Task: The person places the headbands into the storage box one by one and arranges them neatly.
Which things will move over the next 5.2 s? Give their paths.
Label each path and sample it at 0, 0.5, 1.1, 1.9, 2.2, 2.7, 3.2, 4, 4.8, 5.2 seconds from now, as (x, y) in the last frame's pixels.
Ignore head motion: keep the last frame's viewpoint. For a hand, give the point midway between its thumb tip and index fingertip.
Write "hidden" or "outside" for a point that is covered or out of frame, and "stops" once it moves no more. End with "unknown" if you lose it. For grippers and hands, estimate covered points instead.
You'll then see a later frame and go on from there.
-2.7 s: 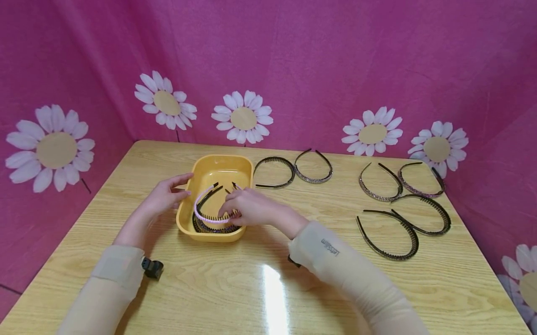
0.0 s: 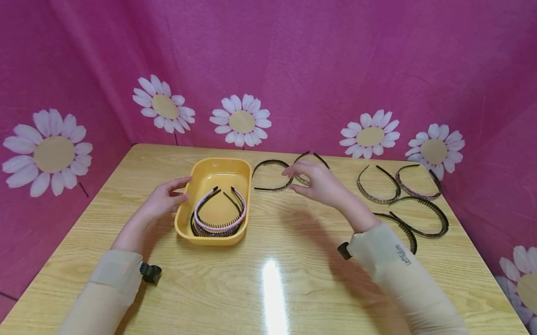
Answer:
right hand: (289, 181) (304, 173) (315, 172) (316, 178) (313, 180) (310, 182) (309, 181) (309, 182) (315, 172) (317, 169)

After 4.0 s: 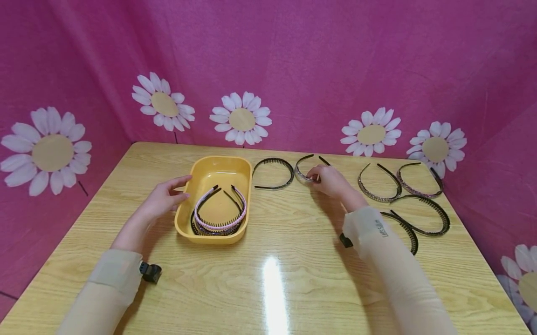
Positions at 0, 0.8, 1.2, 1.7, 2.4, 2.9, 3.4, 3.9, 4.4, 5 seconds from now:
silver rhinestone headband: (313, 169) (312, 166) (312, 164) (313, 162) (308, 157) (300, 157) (289, 156) (276, 159) (255, 168) (229, 183)
right hand: (310, 180) (316, 171) (318, 167) (319, 164) (315, 160) (308, 162) (299, 162) (289, 167) (270, 176) (245, 192)

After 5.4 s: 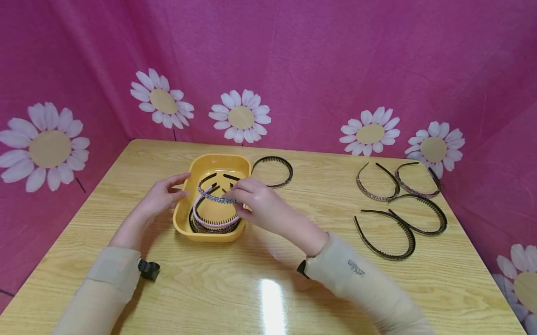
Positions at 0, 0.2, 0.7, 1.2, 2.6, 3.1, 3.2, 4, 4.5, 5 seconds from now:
silver rhinestone headband: (221, 190) (217, 196) (216, 202) (217, 205) stops
right hand: (236, 198) (230, 204) (224, 209) (222, 215) (223, 218) (230, 211) (232, 210) (260, 187) (280, 179) (288, 176)

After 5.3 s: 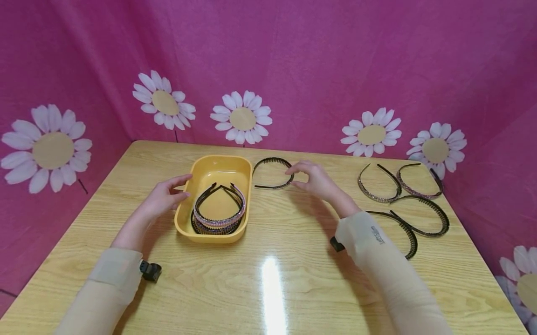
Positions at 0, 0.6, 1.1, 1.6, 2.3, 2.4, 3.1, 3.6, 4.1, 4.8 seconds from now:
black toothed headband with dark beads: (274, 173) (274, 173) (275, 172) (279, 176) (282, 179) (282, 179) (283, 179) (285, 178) (286, 177) (281, 174)
right hand: (292, 178) (291, 180) (292, 182) (294, 187) (289, 193) (288, 193) (300, 186) (306, 184) (306, 185) (298, 180)

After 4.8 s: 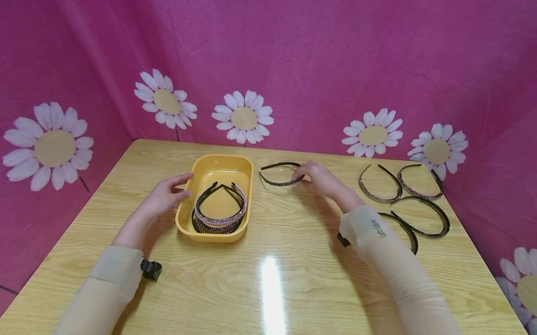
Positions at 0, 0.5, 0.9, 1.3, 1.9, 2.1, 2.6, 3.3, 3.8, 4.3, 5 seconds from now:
black toothed headband with dark beads: (283, 174) (282, 171) (283, 166) (280, 164) (275, 161) (272, 162) (260, 163) (241, 173) (228, 187) (221, 199) (220, 202)
right hand: (299, 180) (296, 174) (295, 172) (292, 171) (288, 170) (284, 170) (274, 174) (254, 186) (240, 202) (231, 212) (227, 214)

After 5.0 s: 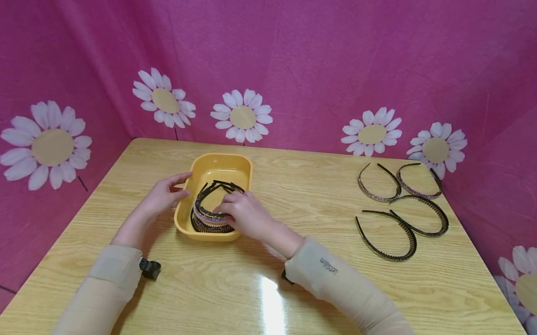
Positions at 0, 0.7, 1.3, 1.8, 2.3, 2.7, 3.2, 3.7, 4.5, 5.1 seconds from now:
right hand: (225, 213) (222, 219) (226, 215) (234, 212) (250, 208) (268, 202) (298, 198) (336, 190) (376, 189) (383, 187)

